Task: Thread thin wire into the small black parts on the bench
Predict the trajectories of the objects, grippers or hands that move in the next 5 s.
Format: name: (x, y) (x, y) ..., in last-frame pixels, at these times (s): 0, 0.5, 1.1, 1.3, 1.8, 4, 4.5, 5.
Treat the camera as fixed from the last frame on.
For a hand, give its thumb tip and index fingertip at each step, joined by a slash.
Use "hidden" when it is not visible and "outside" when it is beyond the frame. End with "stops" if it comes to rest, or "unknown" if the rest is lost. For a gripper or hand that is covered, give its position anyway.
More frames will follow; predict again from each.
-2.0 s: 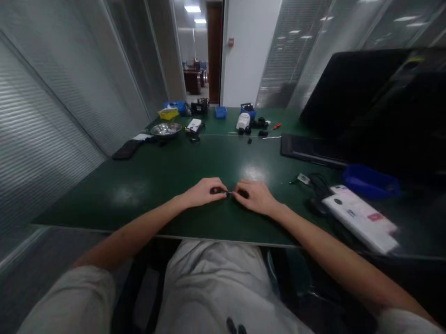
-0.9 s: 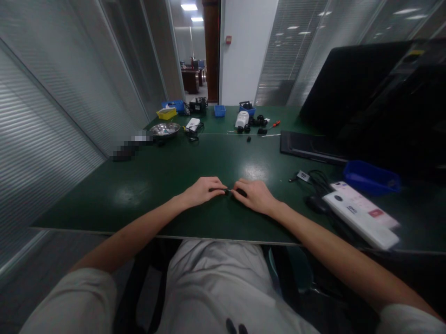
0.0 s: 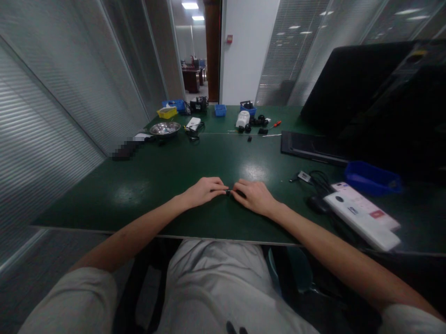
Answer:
left hand: (226, 194)/(232, 191) (226, 193)/(233, 191) (227, 191)/(232, 190) (227, 189)/(229, 190) (227, 188)/(226, 189) (104, 171)/(103, 170) stops

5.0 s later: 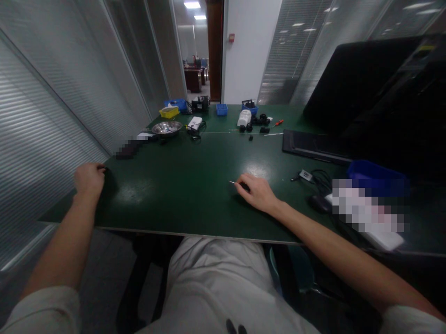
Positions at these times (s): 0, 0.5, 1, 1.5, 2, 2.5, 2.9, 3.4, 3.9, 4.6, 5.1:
thin metal wire: (233, 182) (233, 182) (233, 183) (233, 183) (233, 183) (233, 184) (233, 184) (232, 187) (232, 190) stops

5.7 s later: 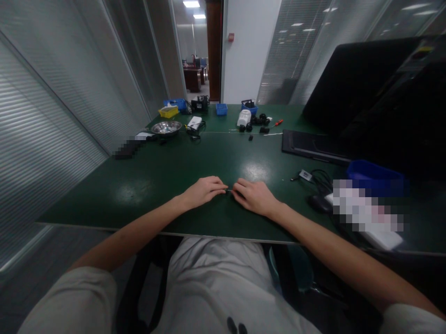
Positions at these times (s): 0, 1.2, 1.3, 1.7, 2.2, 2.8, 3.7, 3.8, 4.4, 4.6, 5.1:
small black part: (229, 190) (225, 190) (225, 191) (228, 194) (219, 188) hidden hidden hidden hidden hidden hidden
left hand: (225, 193)/(230, 190) (224, 188)/(226, 185) (223, 188)/(226, 185) (224, 195)/(230, 192) (216, 188)/(222, 187) (115, 169)/(116, 167) unknown

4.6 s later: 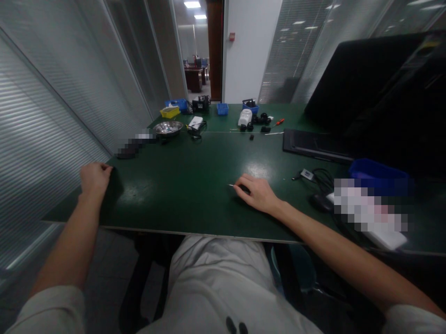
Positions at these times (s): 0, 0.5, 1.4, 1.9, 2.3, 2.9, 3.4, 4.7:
left hand: (114, 168)/(109, 169) (116, 168)/(111, 169) (224, 192)/(225, 186) (226, 192)/(227, 189) (226, 191)/(228, 189) (228, 193)/(230, 191) (226, 186)/(227, 187) (216, 185)/(220, 182)

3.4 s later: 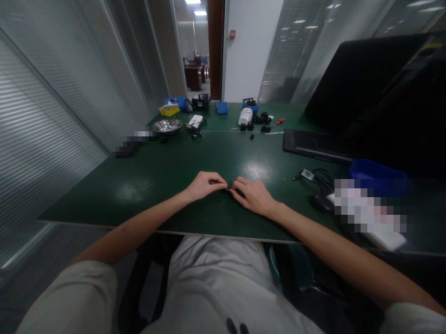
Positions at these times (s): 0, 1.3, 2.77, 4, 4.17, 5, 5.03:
small black part: (228, 187) (219, 185) hidden hidden hidden hidden hidden
left hand: (226, 186)/(227, 187) (216, 184)/(221, 181) (109, 168)/(110, 167) (106, 167)/(104, 166) stops

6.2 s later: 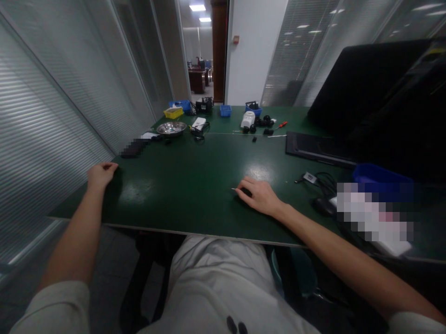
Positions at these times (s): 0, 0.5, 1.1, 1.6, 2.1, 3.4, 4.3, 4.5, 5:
left hand: (118, 166)/(115, 167) (117, 166)/(115, 166) (139, 166)/(137, 162) (233, 188)/(233, 189) (230, 195)/(233, 190) (230, 192)/(235, 189) (228, 184)/(229, 182) (224, 183)/(229, 182) (227, 187)/(229, 185)

